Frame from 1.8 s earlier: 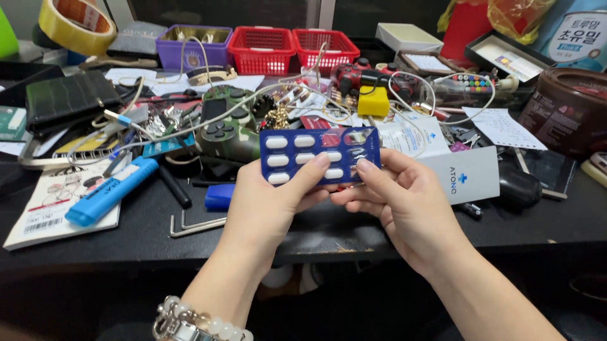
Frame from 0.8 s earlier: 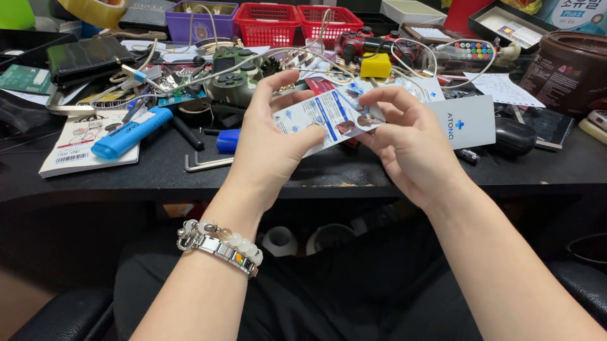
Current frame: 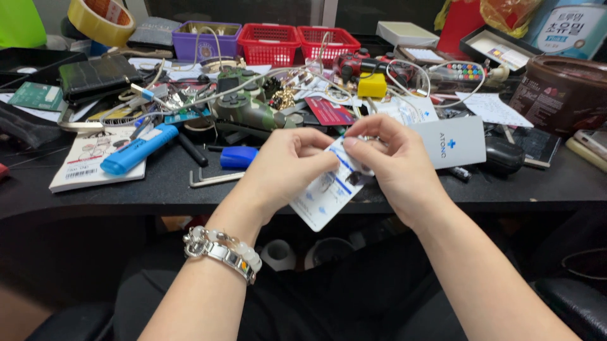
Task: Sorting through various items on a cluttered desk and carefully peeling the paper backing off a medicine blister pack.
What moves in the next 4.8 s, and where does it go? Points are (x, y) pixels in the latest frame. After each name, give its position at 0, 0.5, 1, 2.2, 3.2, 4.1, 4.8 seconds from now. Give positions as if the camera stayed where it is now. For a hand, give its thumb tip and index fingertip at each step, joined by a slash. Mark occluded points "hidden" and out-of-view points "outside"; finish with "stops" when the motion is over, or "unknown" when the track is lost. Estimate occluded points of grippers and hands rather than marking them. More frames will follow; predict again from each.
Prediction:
right hand: (345, 144)/(350, 139) (340, 150)/(343, 142) (341, 149)/(342, 140) (347, 141)/(347, 138) (368, 137)/(353, 130) (351, 139)/(347, 135) (362, 133)/(358, 131)

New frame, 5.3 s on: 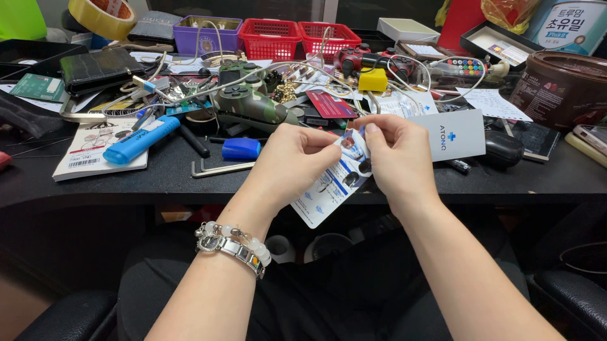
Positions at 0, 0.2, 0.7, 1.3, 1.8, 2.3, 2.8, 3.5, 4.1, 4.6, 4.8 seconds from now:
blue and white pill blister pack: (331, 178) (332, 175) (331, 168) (329, 156) (305, 139) (311, 142) (312, 143) (315, 145) (324, 151) (328, 168) (327, 168)
left hand: (348, 152)/(354, 146) (346, 149)/(351, 143) (342, 139)/(348, 129) (323, 133)/(332, 111) (291, 120)/(299, 100) (295, 120)/(303, 101) (295, 120)/(304, 101) (300, 122)/(307, 100) (328, 131)/(332, 101) (341, 142)/(341, 117) (342, 143)/(344, 123)
right hand: (369, 127)/(352, 121) (359, 133)/(347, 124) (345, 132)/(351, 116) (369, 127)/(353, 114) (366, 132)/(353, 117) (343, 144)/(348, 132) (356, 130)/(351, 130) (359, 147)/(346, 141) (359, 125)/(343, 109) (345, 137)/(337, 124) (346, 140)/(334, 125)

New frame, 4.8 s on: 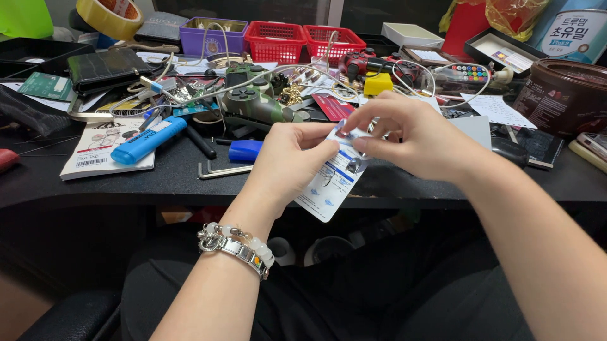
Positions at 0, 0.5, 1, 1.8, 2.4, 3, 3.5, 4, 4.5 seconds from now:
blue and white pill blister pack: (335, 171) (337, 171) (335, 172) (337, 172) (333, 171) (336, 163) stops
left hand: (351, 147)/(353, 127) (341, 141)/(354, 128) (348, 146)/(345, 119) (349, 150)/(347, 118) (337, 140)/(350, 123) (335, 137)/(346, 119) (327, 133)/(340, 118) (329, 131)/(339, 116) (327, 125)/(336, 122)
right hand: (354, 144)/(343, 129) (342, 132)/(342, 134) (344, 132)/(343, 134) (343, 136)/(341, 132) (343, 128)/(343, 134) (374, 110)/(366, 108) (370, 151)/(362, 148) (356, 153)/(361, 150) (380, 134)/(362, 131)

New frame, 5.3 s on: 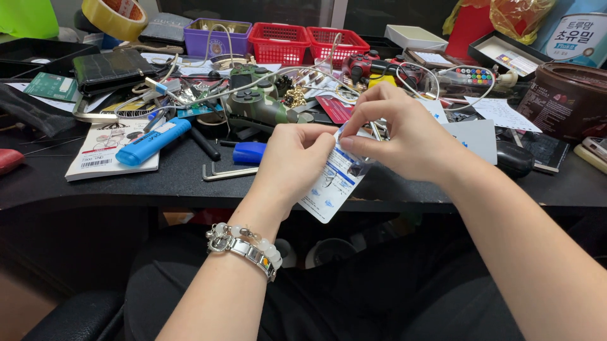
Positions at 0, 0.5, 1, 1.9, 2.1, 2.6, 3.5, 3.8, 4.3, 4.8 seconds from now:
blue and white pill blister pack: (336, 175) (336, 173) (338, 175) (332, 161) (332, 163) (330, 172) (333, 164) stops
left hand: (328, 141)/(356, 141) (331, 140)/(353, 140) (331, 142)/(352, 140) (346, 141)/(350, 105) (354, 141)/(356, 106) (360, 149)/(362, 115) (337, 141)/(345, 113) (332, 138)/(339, 109) (329, 127)/(330, 110) (329, 114)/(328, 112)
right hand: (342, 144)/(342, 140) (346, 139)/(344, 147) (351, 143)/(344, 147) (355, 137)/(345, 146) (357, 137)/(349, 149) (339, 134)/(352, 148) (371, 141)/(367, 152) (365, 155)/(361, 156) (371, 142)/(365, 131) (336, 137)/(341, 124)

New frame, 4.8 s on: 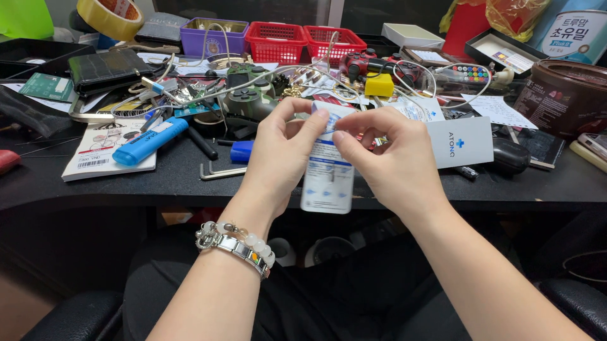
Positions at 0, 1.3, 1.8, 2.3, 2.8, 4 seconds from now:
blue and white pill blister pack: (330, 158) (334, 165) (328, 167) (338, 166) (343, 167) (343, 173)
left hand: (327, 113)/(326, 111) (335, 110)/(328, 131) (327, 111)/(330, 128) (317, 118)/(324, 124) (325, 121)/(329, 123) (325, 127)/(331, 129)
right hand: (334, 136)/(339, 123) (350, 133)/(351, 149) (348, 139)/(348, 146) (346, 137)/(335, 139) (325, 126)/(342, 140) (340, 134)/(336, 136)

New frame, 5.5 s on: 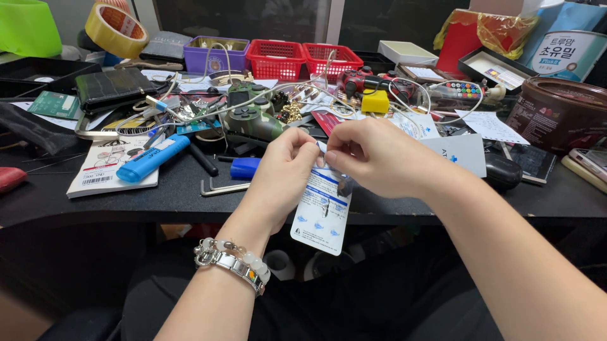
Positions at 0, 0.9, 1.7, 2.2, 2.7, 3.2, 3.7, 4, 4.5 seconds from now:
blue and white pill blister pack: (324, 199) (323, 201) (325, 200) (323, 202) (324, 199) (323, 186) (321, 176) stops
left hand: (316, 154)/(326, 154) (318, 154)/(327, 154) (317, 153)/(328, 154) (317, 155)/(328, 156) (318, 154)/(328, 153) (339, 155)/(338, 143) (330, 161)/(340, 126) (330, 165)/(341, 131) (331, 166)/(340, 132)
right hand: (335, 155)/(330, 164) (334, 162)/(327, 163) (336, 160)/(334, 168) (334, 164)/(328, 171) (340, 168)/(332, 165) (336, 153)/(330, 154) (331, 152)/(333, 146) (338, 152)/(335, 152) (338, 158)/(336, 152)

